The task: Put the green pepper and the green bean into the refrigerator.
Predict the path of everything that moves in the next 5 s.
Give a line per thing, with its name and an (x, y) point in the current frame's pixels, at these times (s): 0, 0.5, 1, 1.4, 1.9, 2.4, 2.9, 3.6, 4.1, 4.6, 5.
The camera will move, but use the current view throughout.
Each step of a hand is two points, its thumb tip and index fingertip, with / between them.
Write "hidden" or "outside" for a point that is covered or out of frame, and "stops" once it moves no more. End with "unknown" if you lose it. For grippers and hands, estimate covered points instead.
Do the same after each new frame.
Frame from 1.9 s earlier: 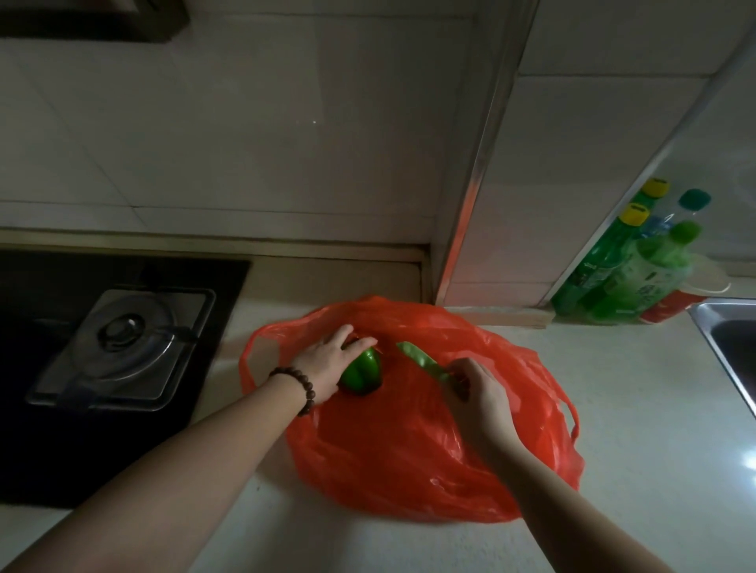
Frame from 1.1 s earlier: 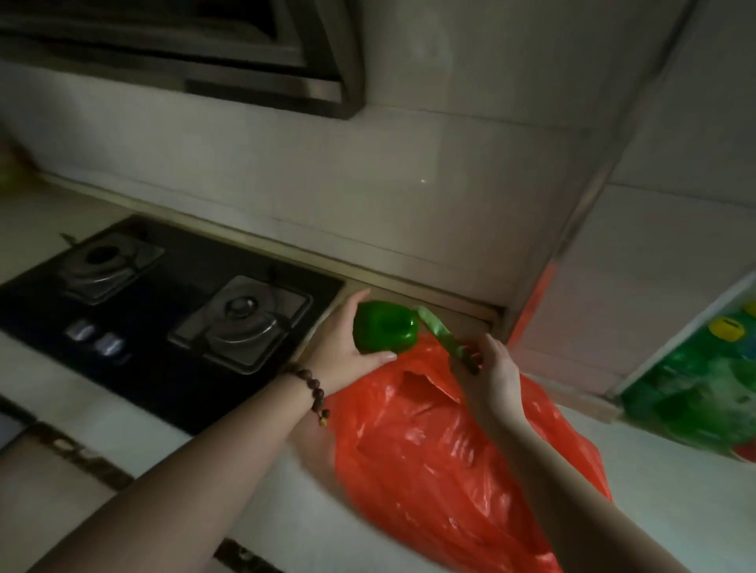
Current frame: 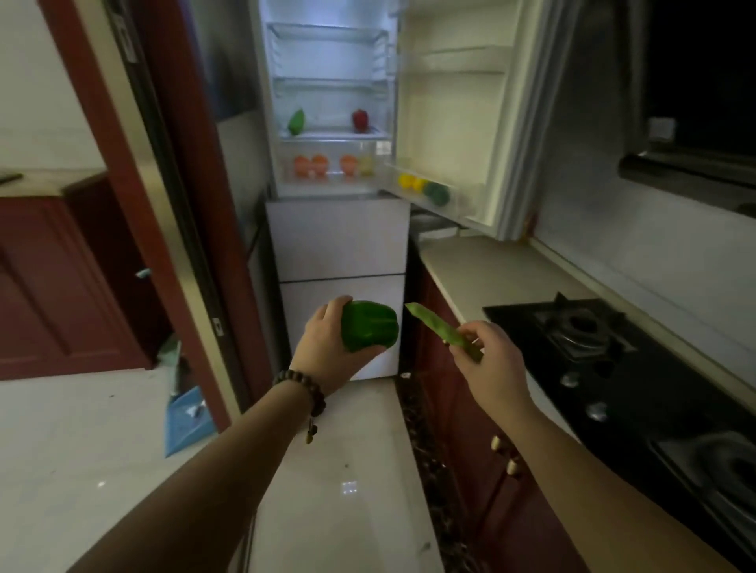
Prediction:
green bell pepper: (369, 325) (319, 236) (320, 165) (304, 138) (307, 121) (309, 124) (310, 125) (334, 110) (365, 116) stops
green bean pod: (444, 330) (378, 236) (368, 162) (340, 136) (324, 107) (317, 118) stops
left hand: (385, 343)/(353, 295) (330, 247)/(305, 215) (329, 175)/(309, 150) (312, 148)/(295, 125) (314, 131)/(301, 110) (316, 135)/(306, 111) (317, 134)/(307, 112) (338, 120)/(332, 101) (364, 123)/(363, 107) (365, 119)/(365, 99) (344, 113)/(342, 98)
right hand: (452, 346)/(454, 338) (388, 247)/(389, 241) (375, 173)/(376, 170) (347, 146)/(348, 141) (332, 113)/(332, 110) (325, 121)/(324, 119) (322, 115)/(322, 109) (354, 141)/(353, 132) (359, 143)/(353, 132) (364, 146)/(354, 132) (360, 137)/(355, 126)

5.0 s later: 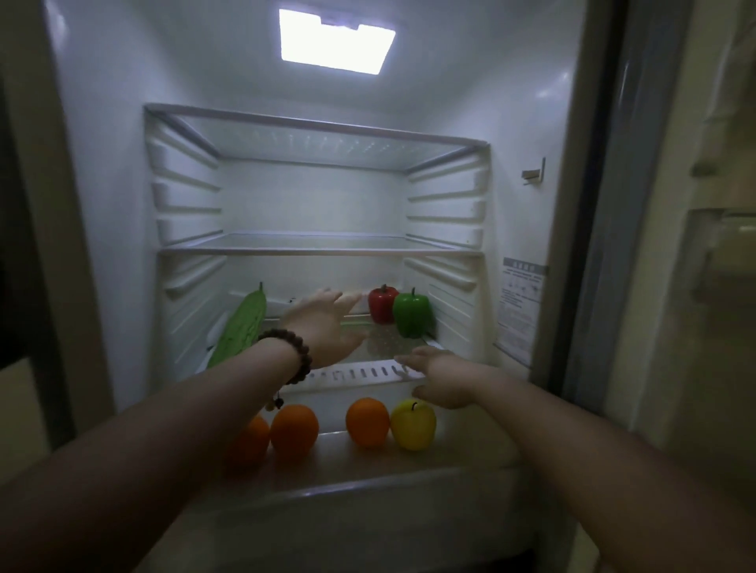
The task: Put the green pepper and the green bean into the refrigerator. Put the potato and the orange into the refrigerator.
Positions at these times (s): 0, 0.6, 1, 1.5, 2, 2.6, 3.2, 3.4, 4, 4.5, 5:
left hand: (369, 327)/(361, 285) (444, 472)/(423, 390) outside unknown
right hand: (412, 388)/(394, 350) (476, 461)/(475, 403) outside unknown

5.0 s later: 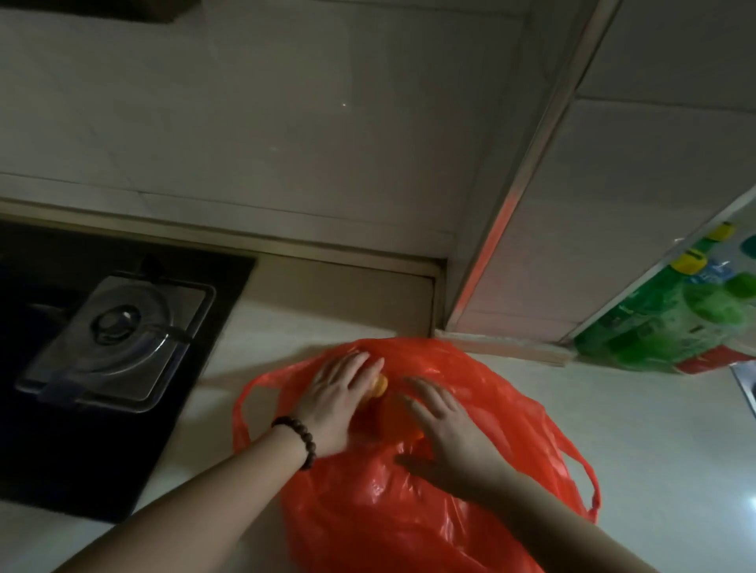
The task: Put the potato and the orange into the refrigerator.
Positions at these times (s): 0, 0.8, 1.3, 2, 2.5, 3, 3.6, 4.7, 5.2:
yellow potato: (376, 386) (371, 358) (340, 346) hidden hidden hidden hidden hidden hidden
orange: (402, 418) (403, 368) (402, 355) outside hidden hidden hidden hidden hidden
left hand: (369, 423)/(380, 352) (363, 385)/(374, 325) (365, 362)/(330, 298) outside unknown
right hand: (394, 454)/(391, 385) (398, 385)/(398, 336) (390, 371)/(401, 328) outside unknown

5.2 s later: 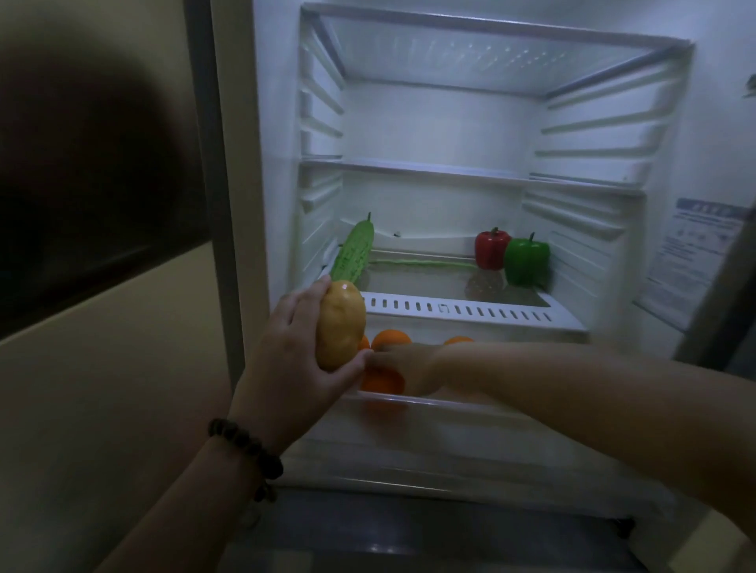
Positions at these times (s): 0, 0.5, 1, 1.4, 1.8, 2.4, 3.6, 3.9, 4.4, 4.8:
yellow potato: (340, 325) (343, 326) (432, 257) (481, 257) (475, 264) stops
orange: (383, 384) (398, 388) stops
clear plastic refrigerator drawer: (455, 419) (455, 419) (455, 419) (455, 419) (455, 419) (455, 419) (455, 419) (453, 414) (441, 359) (435, 346)
left hand: (374, 354)/(333, 270) (376, 358)/(340, 273) (450, 285)/(435, 220) (480, 271)/(473, 235) (473, 276)/(457, 244) (428, 267)/(412, 220) (435, 533)/(339, 438) (443, 469)/(299, 417) (424, 380)/(327, 351) (416, 360)/(337, 332)
right hand: (392, 400)/(363, 364) (429, 336)/(416, 293) (520, 361)/(502, 305) (527, 367)/(504, 301) (529, 366)/(503, 302) (516, 352)/(495, 289) (484, 531)/(619, 473) (480, 475)/(611, 449) (448, 385)/(539, 368) (436, 362)/(516, 351)

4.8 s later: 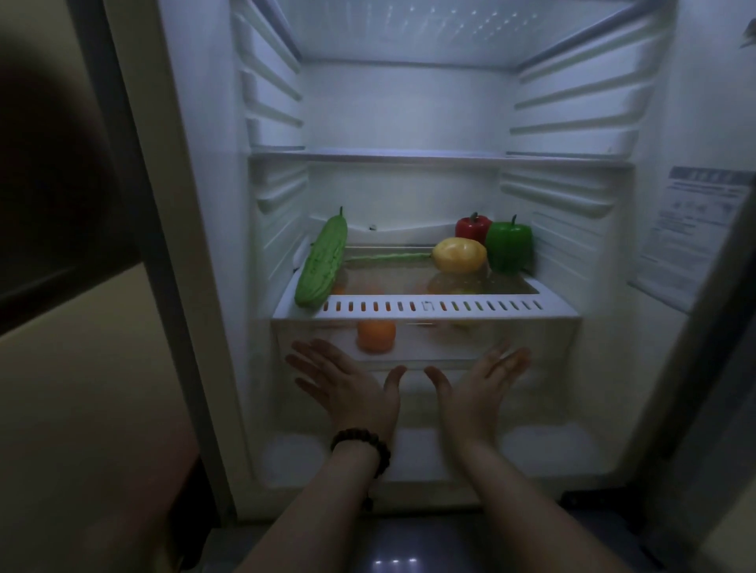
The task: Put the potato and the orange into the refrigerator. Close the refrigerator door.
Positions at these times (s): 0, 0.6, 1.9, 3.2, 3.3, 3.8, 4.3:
clear plastic refrigerator drawer: (423, 345) (417, 360) (417, 360) (417, 360) (417, 360) (417, 360) hidden
upper refrigerator door: (721, 437) (721, 437) (721, 437) outside outside (699, 265) (530, 211)
left hand: (404, 364)/(315, 343) (396, 416)/(330, 361) unknown
right hand: (425, 364)/(508, 344) (464, 396)/(532, 358) unknown

